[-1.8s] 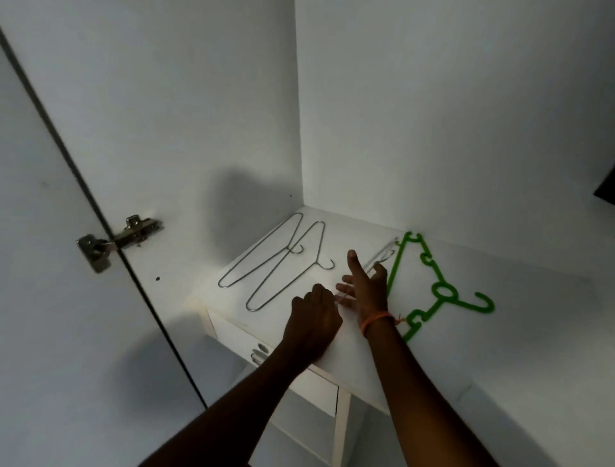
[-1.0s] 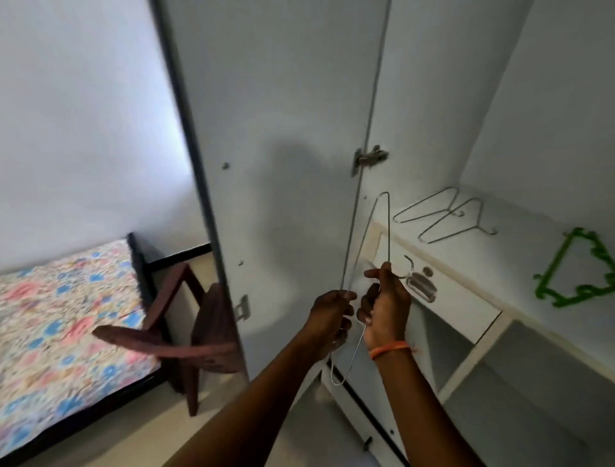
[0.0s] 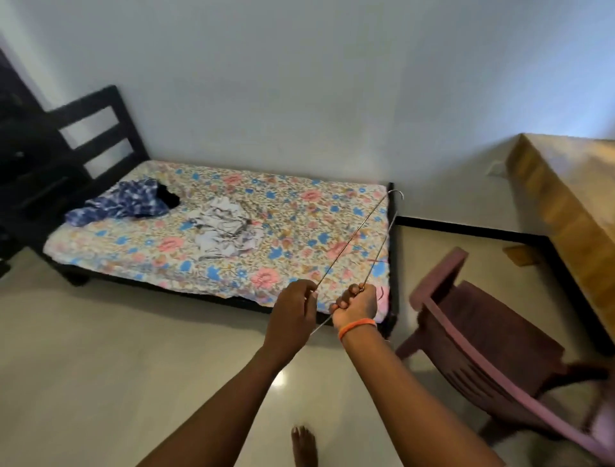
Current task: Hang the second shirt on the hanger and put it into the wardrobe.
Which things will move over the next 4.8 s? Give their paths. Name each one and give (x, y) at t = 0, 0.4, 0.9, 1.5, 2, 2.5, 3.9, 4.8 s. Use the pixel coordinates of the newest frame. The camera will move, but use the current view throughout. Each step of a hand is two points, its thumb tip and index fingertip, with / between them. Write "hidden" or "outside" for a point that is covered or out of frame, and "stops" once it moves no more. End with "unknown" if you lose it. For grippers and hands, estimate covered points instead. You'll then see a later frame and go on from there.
metal wire hanger: (348, 272) (269, 187) (254, 178) (258, 202) (258, 154) (266, 83) (240, 64) (246, 56)
white shirt with brown pattern: (223, 227) (223, 227) (223, 227) (231, 228) (220, 192) (223, 119) (232, 93) (244, 95)
left hand: (314, 294)/(317, 292) (243, 199)/(244, 208) (218, 194)/(218, 200) (231, 204)/(226, 206) (220, 162)/(220, 164) (228, 83)/(224, 84) (220, 36)/(218, 39) (236, 50)/(237, 51)
right hand: (357, 289)/(355, 294) (282, 202)/(279, 204) (262, 183)/(256, 182) (265, 205)/(261, 202) (262, 161)/(259, 159) (266, 93)/(264, 90) (264, 75)/(268, 71) (245, 54)/(248, 61)

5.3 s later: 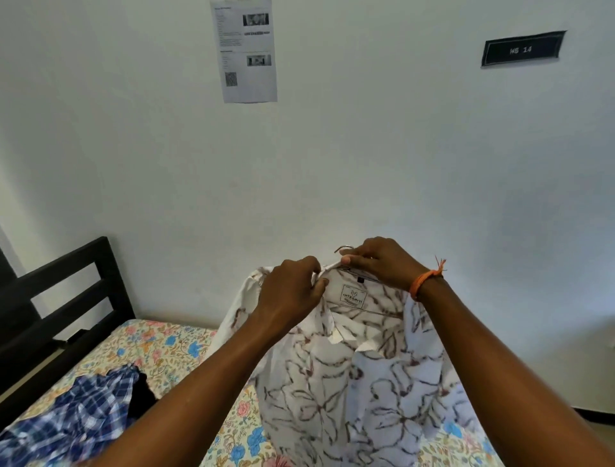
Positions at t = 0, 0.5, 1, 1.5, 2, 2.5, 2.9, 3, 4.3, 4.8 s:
metal wire hanger: (348, 272) (365, 280) (423, 303) outside hidden hidden hidden hidden hidden hidden
white shirt with brown pattern: (346, 376) (377, 386) (408, 427) outside hidden hidden hidden hidden hidden hidden
left hand: (327, 274)/(320, 268) (344, 264)/(332, 270) (310, 299)/(314, 299) (377, 387)/(377, 395) unknown
right hand: (341, 257)/(349, 271) (364, 260)/(371, 275) (424, 270)/(429, 286) (594, 447)/(582, 455) unknown

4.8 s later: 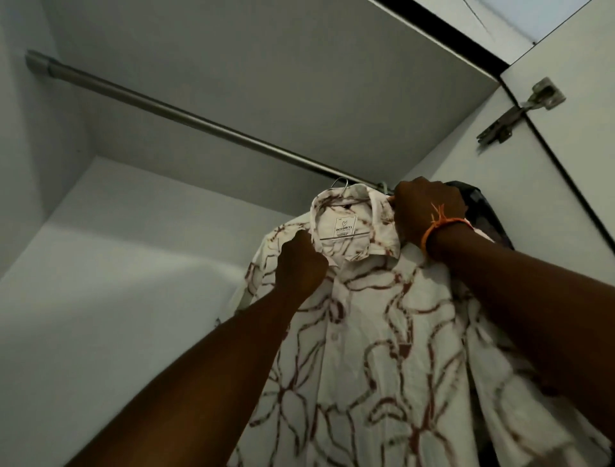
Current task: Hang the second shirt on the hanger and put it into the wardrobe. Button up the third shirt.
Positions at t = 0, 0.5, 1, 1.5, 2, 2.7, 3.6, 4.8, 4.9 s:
white shirt with brown pattern: (365, 342) (361, 313) (373, 328) (412, 361) outside outside outside hidden hidden
left hand: (313, 257)/(311, 250) (319, 235)/(321, 230) (334, 256)/(325, 244) (357, 458)/(347, 429) unknown
right hand: (398, 201)/(403, 198) (389, 173)/(391, 168) (379, 208)/(381, 187) (392, 458)/(401, 422) unknown

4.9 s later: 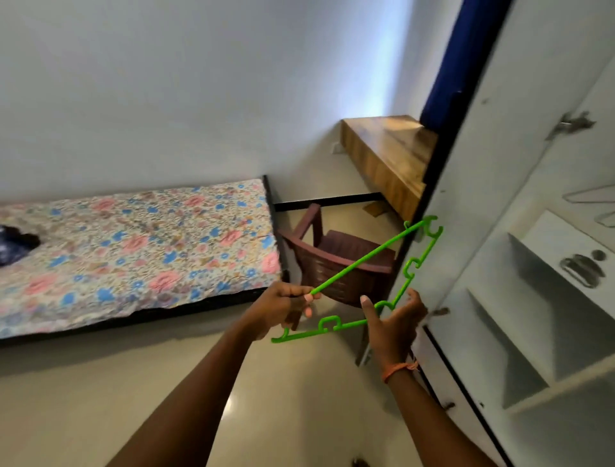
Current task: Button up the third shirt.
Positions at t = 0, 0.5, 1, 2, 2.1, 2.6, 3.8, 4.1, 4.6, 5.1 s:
green plastic hanger: (370, 287) (199, 251) (153, 177) (189, 190) (194, 196) (199, 197) hidden hidden hidden (187, 199)
blue plaid shirt: (10, 246) (10, 246) (10, 246) (10, 246) hidden hidden outside outside outside outside
left hand: (310, 298)/(319, 302) (175, 265)/(179, 263) (134, 187)/(140, 187) (174, 204)/(173, 202) (178, 214)/(175, 211) (183, 228)/(180, 225) (30, 261)/(21, 272) (19, 267)/(17, 273) outside (0, 136)/outside
right hand: (361, 299)/(402, 295) (227, 240)/(230, 227) (166, 188)/(177, 171) (203, 190)/(203, 191) (208, 195)/(207, 197) (202, 198)/(206, 196) outside/(8, 239) outside outside outside

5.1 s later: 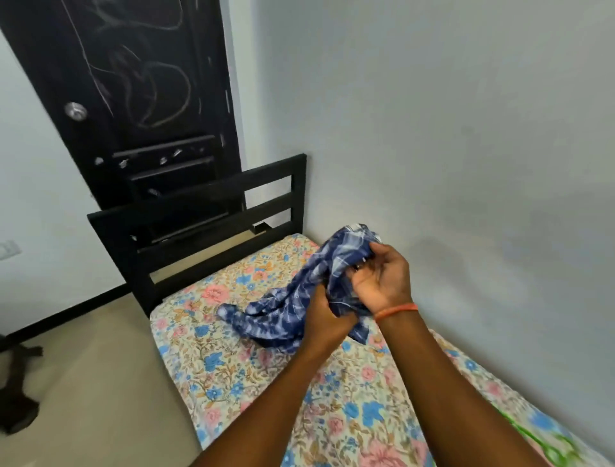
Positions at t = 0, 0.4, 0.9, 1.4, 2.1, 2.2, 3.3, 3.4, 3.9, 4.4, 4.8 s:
blue plaid shirt: (307, 294) outside hidden hidden outside outside outside outside outside outside outside
left hand: (358, 309)/(341, 283) (355, 308)/(378, 294) (479, 347)/(492, 314) (315, 453)/(345, 445) (349, 403)/(346, 419) (351, 357)/(347, 365) outside outside outside outside outside
right hand: (367, 245)/(360, 237) (476, 247)/(474, 250) (528, 370)/(504, 309) (582, 453)/(573, 416) (451, 385)/(464, 394) (429, 349)/(436, 352) outside outside outside outside outside

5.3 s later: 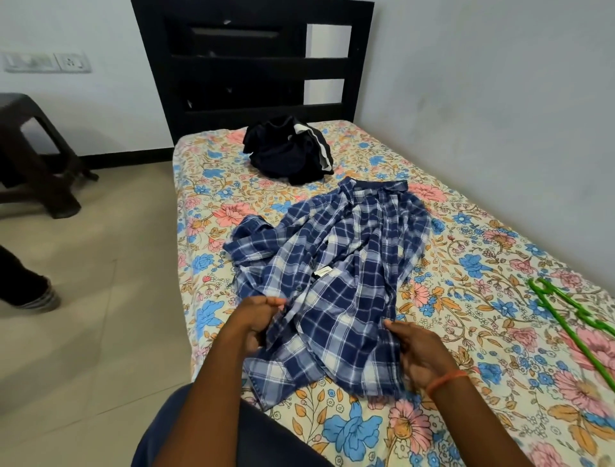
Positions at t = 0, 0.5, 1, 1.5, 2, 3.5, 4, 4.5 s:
blue plaid shirt: (327, 279) (328, 275) (327, 273) (328, 273) (327, 271) (327, 271) (326, 270) (328, 266)
left hand: (278, 313)/(287, 307) (279, 308)/(292, 309) (297, 291)/(297, 294) (307, 300)/(310, 309) (342, 326)/(343, 343) (354, 327)/(351, 341) (341, 320)/(340, 335) (355, 305)/(340, 290)
right hand: (384, 328)/(382, 330) (373, 328)/(372, 329) (377, 328)/(375, 329) (382, 327)/(377, 329) (351, 334)/(351, 339) (351, 336)/(349, 341) (350, 337)/(346, 338) (351, 296)/(361, 311)

